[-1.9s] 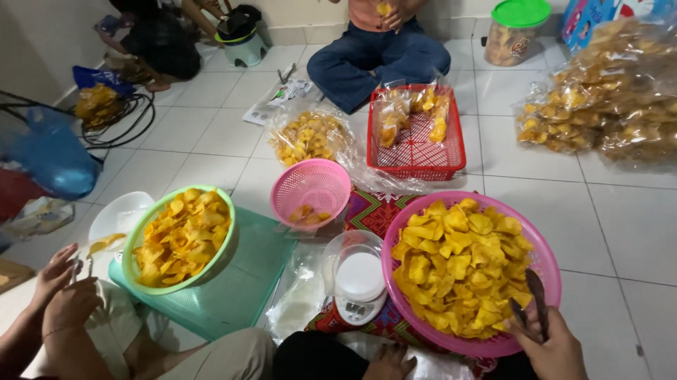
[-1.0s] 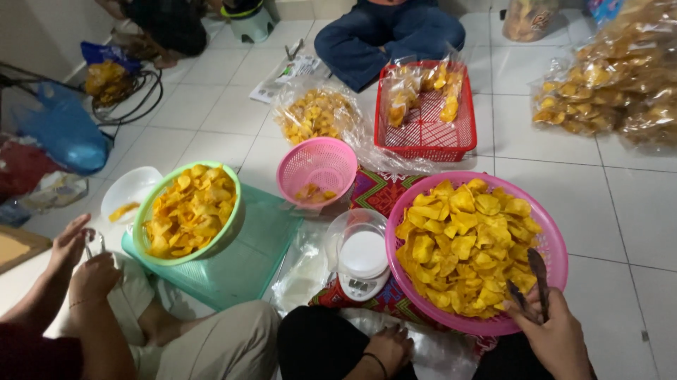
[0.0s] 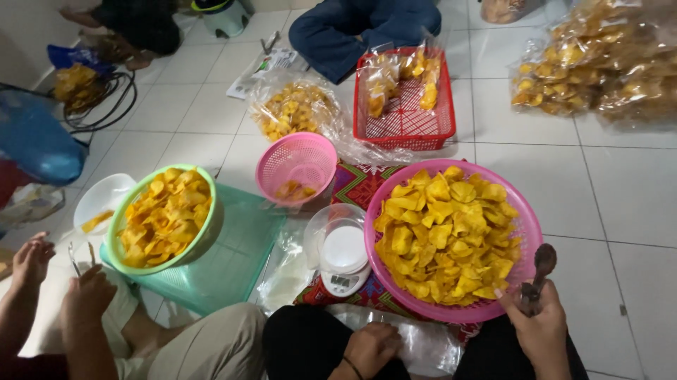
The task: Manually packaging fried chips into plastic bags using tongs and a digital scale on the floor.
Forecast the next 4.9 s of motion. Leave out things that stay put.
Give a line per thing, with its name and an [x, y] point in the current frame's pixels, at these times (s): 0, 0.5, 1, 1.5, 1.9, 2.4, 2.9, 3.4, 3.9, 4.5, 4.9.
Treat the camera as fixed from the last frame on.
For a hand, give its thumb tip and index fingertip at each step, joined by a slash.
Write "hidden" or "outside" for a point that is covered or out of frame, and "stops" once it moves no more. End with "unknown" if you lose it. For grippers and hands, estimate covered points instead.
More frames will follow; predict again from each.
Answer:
metal tongs: [536, 283] [555, 285] [547, 311] [393, 330] [391, 322] [394, 321] [395, 318] [435, 354] [465, 345] [563, 329] [558, 327]
small clear plastic bag: [407, 338] [411, 334] [405, 332] [387, 320] [375, 329] [371, 329] [369, 330] [379, 337] [395, 346] [435, 324] [441, 322]
left hand: [391, 347]/[395, 338] [397, 344]/[397, 334] [385, 333]/[385, 321] [367, 319]/[371, 323] [350, 314]/[359, 307] [349, 326]/[355, 319] [342, 318]/[346, 298] [336, 323]/[342, 307] [380, 378]/[390, 372] [375, 326]/[377, 327] [378, 325]/[382, 324]
right hand: [502, 296]/[518, 292] [517, 293]/[531, 292] [512, 300]/[515, 319] [381, 344]/[382, 335] [393, 337]/[398, 339] [394, 335]/[401, 330] [397, 332]/[407, 336] [433, 371]/[430, 365] [446, 349]/[436, 329] [525, 317]/[520, 298] [512, 321]/[506, 312]

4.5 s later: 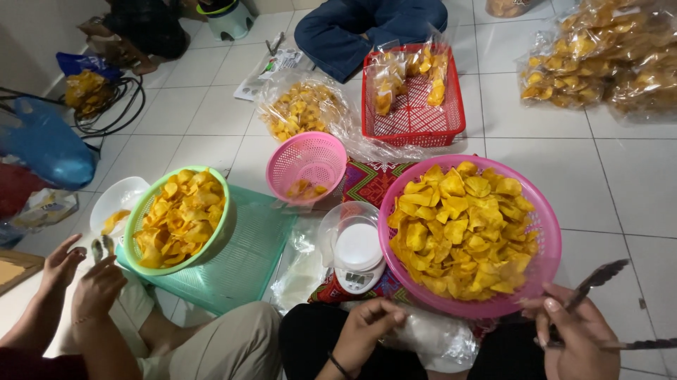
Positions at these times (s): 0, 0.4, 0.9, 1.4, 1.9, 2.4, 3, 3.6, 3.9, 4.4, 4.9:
metal tongs: [592, 317] [587, 316] [603, 293] [453, 330] [467, 314] [470, 302] [410, 316] [409, 322] [426, 313] [442, 321] [428, 322]
small clear plastic bag: [460, 315] [466, 313] [431, 279] [429, 240] [421, 243] [430, 265] [368, 273] [361, 272] [360, 274] [372, 285] [366, 292]
left hand: [399, 318]/[401, 319] [401, 318]/[406, 317] [396, 289]/[392, 291] [410, 259]/[407, 243] [406, 270]/[407, 249] [434, 312]/[433, 308] [355, 294]/[383, 274] [378, 300]/[383, 286] [386, 303]/[388, 285] [398, 312]/[402, 276] [401, 317]/[398, 300]
right hand: [552, 306]/[546, 287] [538, 311]/[532, 302] [557, 322]/[582, 278] [476, 358]/[429, 333] [493, 324]/[436, 316] [489, 322]/[444, 309] [432, 347]/[419, 335] [435, 344]/[408, 344] [457, 329]/[422, 337] [474, 333]/[439, 349] [465, 348]/[435, 350]

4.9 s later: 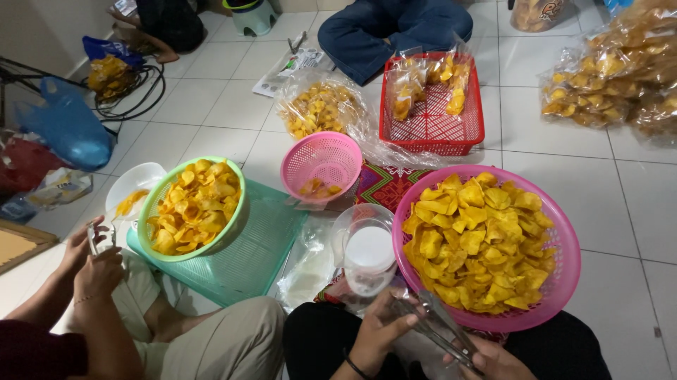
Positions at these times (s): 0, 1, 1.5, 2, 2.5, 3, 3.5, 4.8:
metal tongs: [439, 329] [449, 317] [545, 299] [537, 293] [589, 291] [580, 280] [584, 285] [544, 326]
small clear plastic bag: [381, 293] [396, 301] [361, 300] [369, 302] [370, 304] [370, 304] [375, 300] [380, 289]
left hand: [415, 321]/[412, 304] [373, 280]/[373, 274] [342, 274]/[344, 265] [355, 282]/[359, 275] [357, 285]/[361, 276] [358, 285]/[361, 276] [363, 276]/[366, 267] [369, 269]/[371, 259]
right hand: [476, 359]/[444, 359] [491, 341]/[468, 309] [553, 319]/[576, 315] [530, 305]/[548, 285] [592, 304]/[607, 288] [582, 290]/[596, 276] [588, 295]/[603, 281] [561, 345]/[559, 320]

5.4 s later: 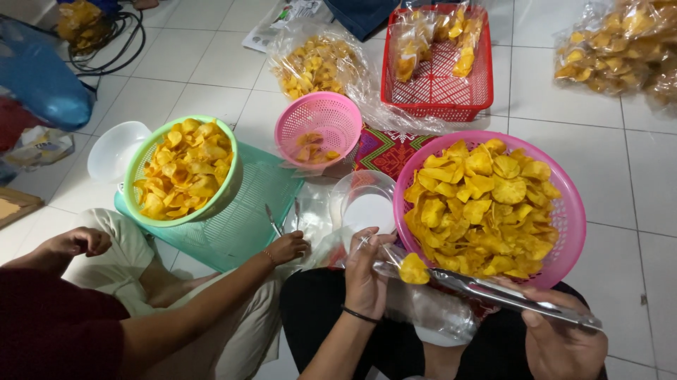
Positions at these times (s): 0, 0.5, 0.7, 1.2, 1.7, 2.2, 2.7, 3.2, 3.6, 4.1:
metal tongs: [513, 298] [519, 290] [513, 288] [487, 286] [476, 295] [458, 326] [485, 329] [561, 319] [556, 315] [540, 316]
small clear plastic bag: [379, 256] [381, 253] [381, 253] [397, 254] [422, 280] [442, 311] [450, 318] [482, 286] [471, 290] [456, 292]
small yellow fried chip: [414, 269] [421, 256] [418, 256] [410, 250] [408, 275] [414, 293] [420, 313] [434, 278] [429, 283] [427, 279]
left hand: [372, 240]/[375, 229] [376, 243]/[374, 226] [377, 244]/[376, 225] [398, 256]/[411, 239] [432, 297]/[451, 302] [450, 348]/[433, 286] [425, 324]/[426, 301] [383, 279]/[384, 251] [389, 269]/[399, 275] [397, 274]/[397, 267]
right hand: [526, 317]/[531, 295] [531, 308]/[534, 288] [529, 307]/[535, 286] [502, 304]/[507, 284] [483, 314]/[485, 288] [464, 345]/[459, 316] [486, 353]/[479, 317] [575, 340]/[578, 310] [564, 331]/[569, 309] [547, 341]/[549, 311]

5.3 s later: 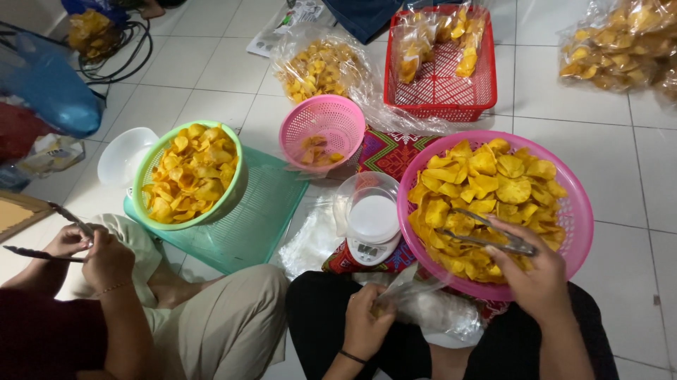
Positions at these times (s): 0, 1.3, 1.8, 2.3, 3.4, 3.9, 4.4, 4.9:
metal tongs: [489, 233] [508, 241] [481, 236] [472, 231] [484, 245] [491, 250] [571, 285] [553, 303]
small clear plastic bag: [407, 290] [404, 288] [401, 285] [397, 283] [393, 281] [393, 279] [398, 277] [401, 280]
curled yellow fried chip: hidden hidden hidden hidden hidden hidden [459, 238] [439, 258]
left hand: [391, 313]/[386, 297] [390, 307]/[385, 292] [388, 308]/[383, 293] [387, 305]/[380, 292] [385, 303]/[377, 291] [384, 304]/[378, 289] [386, 301]/[378, 282] [390, 301]/[381, 280]
right hand: [491, 256]/[497, 223] [503, 253]/[509, 230] [479, 255]/[484, 223] [471, 255]/[472, 220] [486, 265]/[485, 232] [489, 267]/[491, 238] [577, 307]/[587, 283] [556, 332]/[555, 309]

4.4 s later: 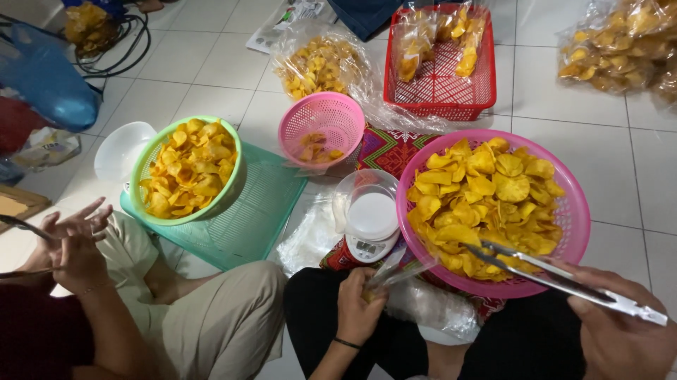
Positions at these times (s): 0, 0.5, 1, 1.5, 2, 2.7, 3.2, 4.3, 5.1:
metal tongs: [566, 280] [548, 298] [544, 301] [576, 290] [580, 279] [586, 244] [545, 242] [595, 241] [565, 249]
small clear plastic bag: [396, 273] [398, 276] [399, 279] [401, 273] [408, 195] [392, 213] [392, 213] [398, 214] [378, 272]
small yellow fried chip: [369, 294] [373, 296] [375, 297] [378, 286] [376, 202] [365, 207] [365, 207] [368, 213] [356, 272]
curled yellow fried chip: [457, 234] [437, 255] [443, 262] [454, 261] hidden hidden hidden hidden hidden
large round yellow fried chip: [511, 187] [511, 187] [511, 187] [511, 187] [511, 187] [511, 187] [511, 187] [512, 195] [477, 216]
left hand: [384, 296]/[376, 278] [387, 297]/[379, 276] [389, 301]/[383, 278] [390, 291]/[382, 264] [388, 214]/[382, 191] [349, 251]/[338, 234] [346, 254]/[331, 236] [378, 225]/[374, 199] [374, 271]/[357, 252]
right hand: [571, 302]/[582, 278] [551, 327]/[550, 304] [547, 333]/[548, 306] [590, 318]/[602, 291] [600, 307]/[612, 280] [582, 263]/[613, 236] [547, 261]/[561, 237] [602, 250]/[614, 238] [574, 260]/[582, 246]

